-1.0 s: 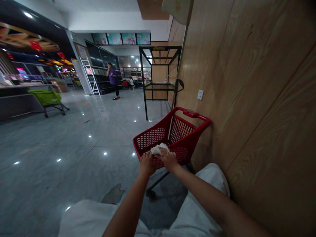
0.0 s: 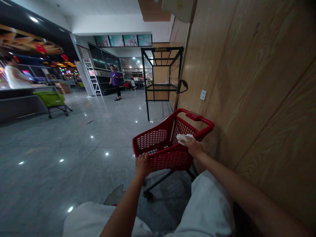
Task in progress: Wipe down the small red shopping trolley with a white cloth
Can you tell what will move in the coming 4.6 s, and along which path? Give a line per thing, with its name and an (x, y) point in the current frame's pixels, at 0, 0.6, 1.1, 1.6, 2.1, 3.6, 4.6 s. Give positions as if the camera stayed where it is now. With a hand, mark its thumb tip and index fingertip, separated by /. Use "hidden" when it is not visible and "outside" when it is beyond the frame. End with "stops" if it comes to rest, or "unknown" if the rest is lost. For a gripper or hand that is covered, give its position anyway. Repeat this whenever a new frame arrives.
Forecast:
white cloth: (184, 138) (169, 146) (171, 144) (188, 137) (158, 149) (159, 153) (176, 152)
left hand: (149, 165)/(149, 157) (159, 163)/(159, 151) (159, 166)/(158, 150) (154, 164)/(154, 152) (154, 164)/(153, 153) stops
right hand: (188, 146)/(179, 142) (174, 153)/(166, 148) (173, 151)/(166, 147) (190, 143)/(183, 139) (158, 156)/(154, 150) (157, 156)/(158, 152) (171, 150)/(172, 149)

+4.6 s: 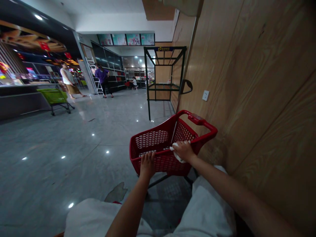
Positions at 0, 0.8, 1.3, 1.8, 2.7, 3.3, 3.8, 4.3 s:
small red shopping trolley: (168, 146) (168, 146) (168, 145) (165, 145) (164, 145) (156, 142) (149, 139) (145, 140)
white cloth: (177, 151) (180, 149) (162, 150) (190, 141) (188, 140) (176, 135) (177, 126) (170, 125)
left hand: (153, 164)/(155, 152) (153, 164)/(154, 152) (158, 164)/(156, 151) (150, 161)/(150, 149) (148, 161)/(148, 148) (157, 138)/(155, 131) (172, 135)/(167, 130) (162, 138)/(160, 130)
right hand: (173, 149)/(174, 148) (176, 147)/(176, 146) (160, 151)/(159, 149) (188, 141)/(185, 137) (190, 144)/(183, 139) (178, 139)/(171, 135) (179, 131)/(170, 126) (166, 127)/(161, 126)

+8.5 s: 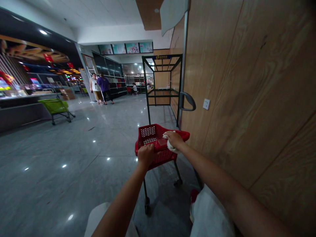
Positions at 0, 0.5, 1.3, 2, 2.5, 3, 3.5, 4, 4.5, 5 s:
small red shopping trolley: (157, 145) (158, 139) (160, 134) (161, 133) (160, 133) (159, 135) stops
white cloth: (170, 144) (170, 140) (167, 135) (167, 135) (180, 135) (164, 137) (162, 137) (171, 135) (177, 134) (156, 133)
left hand: (161, 152)/(152, 150) (159, 147)/(151, 144) (159, 139)/(155, 139) (158, 137)/(155, 138) (159, 139)/(154, 139) (156, 140)/(153, 139) (155, 139)/(153, 139) (157, 139)/(154, 139) (154, 140)/(150, 139) (152, 138)/(150, 138)
right hand: (164, 136)/(161, 136) (164, 134)/(161, 133) (164, 130)/(162, 129) (165, 132)/(161, 130) (177, 130)/(173, 129) (161, 133)/(159, 131) (155, 133)/(154, 131) (167, 130)/(164, 130) (172, 129)/(169, 129) (153, 134)/(150, 132)

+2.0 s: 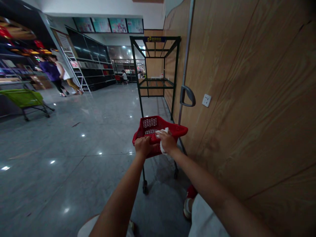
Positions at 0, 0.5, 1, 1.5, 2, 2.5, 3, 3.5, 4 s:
white cloth: (163, 140) (177, 138) (160, 143) (157, 142) (168, 139) (174, 137) (150, 138) (165, 137) (170, 137)
left hand: (153, 141)/(149, 141) (153, 144)/(148, 143) (150, 146)/(146, 144) (150, 144)/(147, 144) (151, 144)/(147, 144) (148, 145)/(143, 144) (146, 143)/(143, 143) (148, 144)/(144, 144) (145, 146)/(140, 144)
right hand: (161, 136)/(156, 133) (174, 132)/(170, 131) (156, 137)/(153, 135) (149, 138)/(147, 135) (163, 133)/(159, 132) (168, 131)/(165, 131) (147, 139)/(143, 136) (161, 134)/(156, 131) (166, 133)/(161, 131)

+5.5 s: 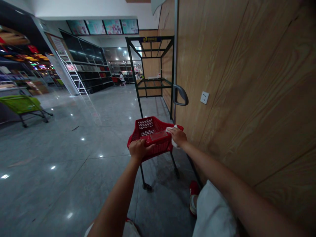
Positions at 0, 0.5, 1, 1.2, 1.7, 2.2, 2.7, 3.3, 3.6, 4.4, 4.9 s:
small red shopping trolley: (152, 137) (150, 138) (144, 140) (144, 140) (142, 141) (140, 149) (144, 151) (146, 151) (148, 152) (149, 152) (149, 155)
white cloth: (173, 135) (174, 140) (168, 147) (166, 148) (157, 152) (141, 164) (154, 161) (151, 159) (149, 162) (149, 164) (172, 158)
left hand: (153, 144)/(144, 144) (135, 140)/(135, 142) (151, 138)/(150, 138) (160, 141)/(158, 144) (149, 148)/(147, 150) (124, 156)/(123, 159) (148, 149)/(146, 150) (145, 154)/(143, 158) (143, 155)/(143, 158) (146, 155)/(144, 159) (146, 154)/(144, 159)
right hand: (170, 132)/(165, 130) (169, 138)/(164, 135) (165, 142)/(160, 139) (164, 142)/(159, 139) (151, 141)/(147, 141) (132, 150)/(131, 153) (150, 149)/(147, 151) (146, 149)/(146, 151) (147, 164)/(143, 154) (148, 159)/(147, 157) (169, 155)/(168, 152)

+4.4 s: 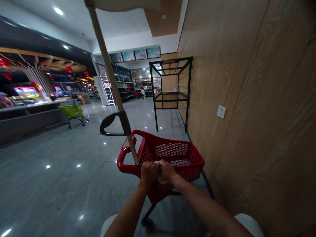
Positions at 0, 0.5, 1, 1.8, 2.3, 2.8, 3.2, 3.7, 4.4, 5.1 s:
small red shopping trolley: (161, 161) (161, 164) (164, 169) (162, 180) (161, 182) (161, 180) (160, 177) (160, 177) (160, 179) (160, 181)
white cloth: (160, 174) (184, 172) (186, 179) (188, 193) (164, 194) (194, 193) (193, 186) (173, 188) (176, 197) (191, 200)
left hand: (158, 163)/(155, 168) (158, 162)/(155, 167) (159, 166)/(155, 171) (152, 175)/(150, 180) (150, 178)/(148, 183) (151, 176)/(150, 181) (150, 173)/(148, 175) (152, 173)/(149, 181) (148, 176)/(148, 184) (150, 179)/(150, 188)
right hand: (160, 168)/(159, 166) (181, 169)/(181, 165) (183, 176)/(182, 170) (184, 191)/(182, 182) (162, 191)/(159, 182) (193, 191)/(188, 183) (196, 189)/(189, 181) (171, 187)/(169, 180) (169, 189)/(168, 185) (186, 193)/(185, 188)

